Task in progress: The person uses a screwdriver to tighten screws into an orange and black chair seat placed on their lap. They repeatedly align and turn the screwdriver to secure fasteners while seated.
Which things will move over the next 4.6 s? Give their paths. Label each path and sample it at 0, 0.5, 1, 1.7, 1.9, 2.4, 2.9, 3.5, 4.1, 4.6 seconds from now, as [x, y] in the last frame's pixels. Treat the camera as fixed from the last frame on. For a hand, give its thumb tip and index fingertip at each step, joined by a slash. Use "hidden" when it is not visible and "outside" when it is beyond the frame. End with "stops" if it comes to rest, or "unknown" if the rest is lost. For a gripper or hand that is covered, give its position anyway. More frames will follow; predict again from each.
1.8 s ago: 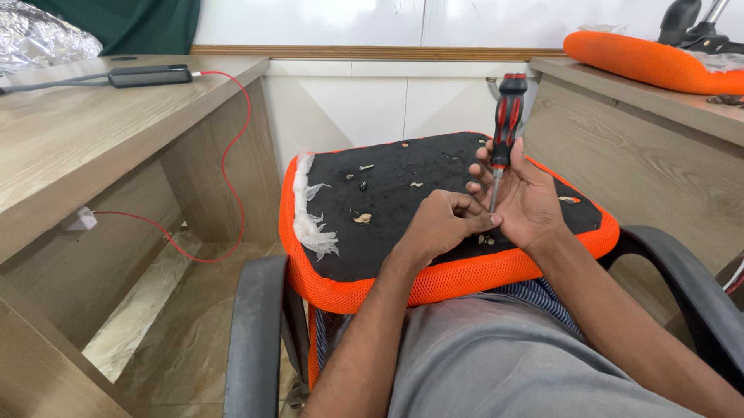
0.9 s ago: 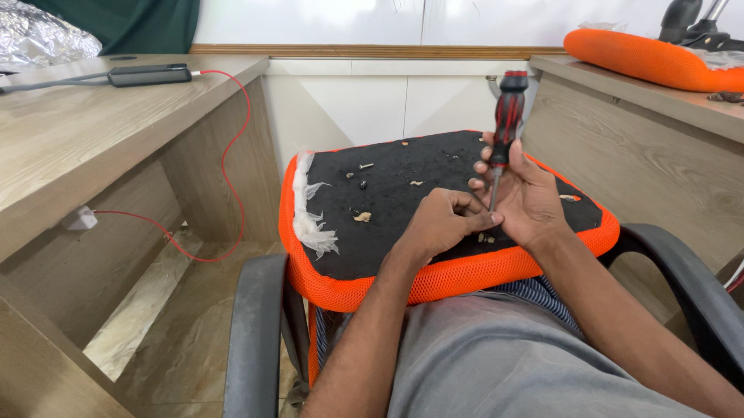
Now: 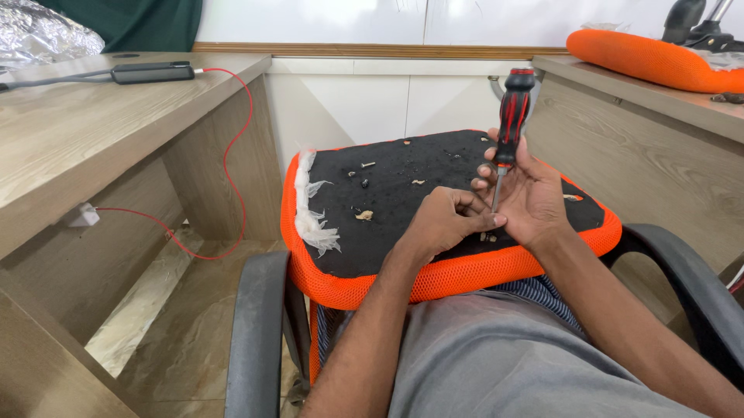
left hand: [502, 225]/[489, 224] [502, 225]/[492, 222] [500, 224]/[490, 223] [500, 223]/[488, 225] [500, 224]/[486, 225] [499, 225]/[487, 226] [496, 201]/[485, 224] [498, 202]/[485, 224] [490, 240]/[489, 222] [497, 219]/[489, 221]

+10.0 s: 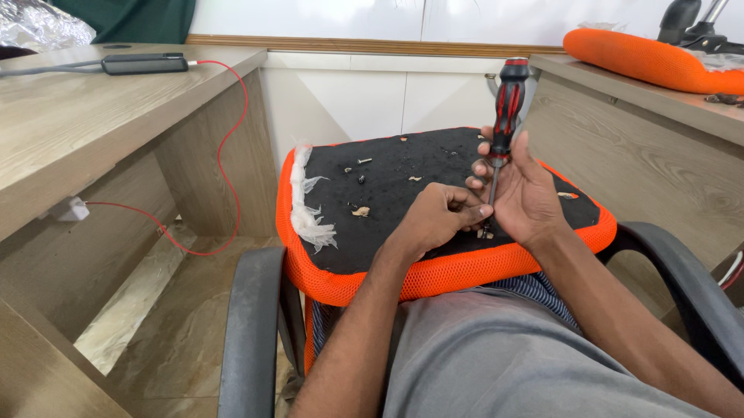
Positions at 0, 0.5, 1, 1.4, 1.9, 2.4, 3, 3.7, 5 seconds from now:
left hand: [490, 212]/[482, 221] [493, 214]/[488, 219] [494, 216]/[487, 221] [492, 217]/[485, 223] [492, 219]/[483, 221] [493, 236]/[487, 220] [496, 221]/[486, 222] [489, 238]/[486, 220] [493, 237]/[487, 220]

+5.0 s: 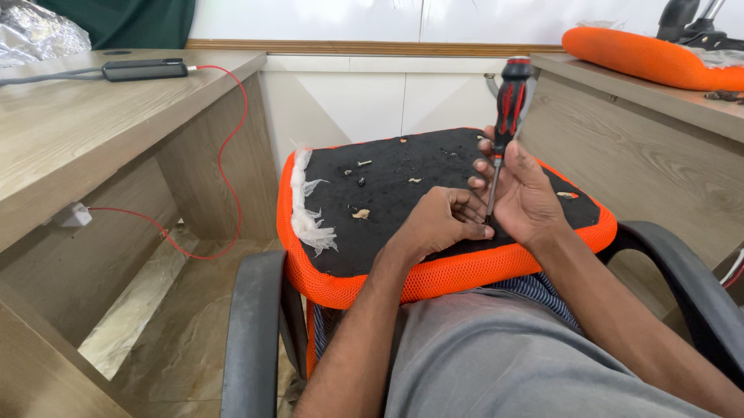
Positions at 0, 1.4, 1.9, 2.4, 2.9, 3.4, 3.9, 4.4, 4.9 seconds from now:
left hand: [491, 237]/[485, 220] [491, 238]/[485, 222] [489, 238]/[484, 222] [490, 236]/[485, 222] [490, 236]/[484, 222] [492, 232]/[486, 222] [495, 217]/[490, 219] [497, 218]/[488, 218] [501, 219]/[485, 217]
right hand: [516, 142]/[490, 132] [529, 140]/[498, 137] [528, 141]/[497, 137] [524, 139]/[496, 134] [531, 140]/[496, 134] [534, 139]/[493, 135] [532, 141]/[495, 140] [528, 138]/[495, 140] [523, 138]/[495, 135]

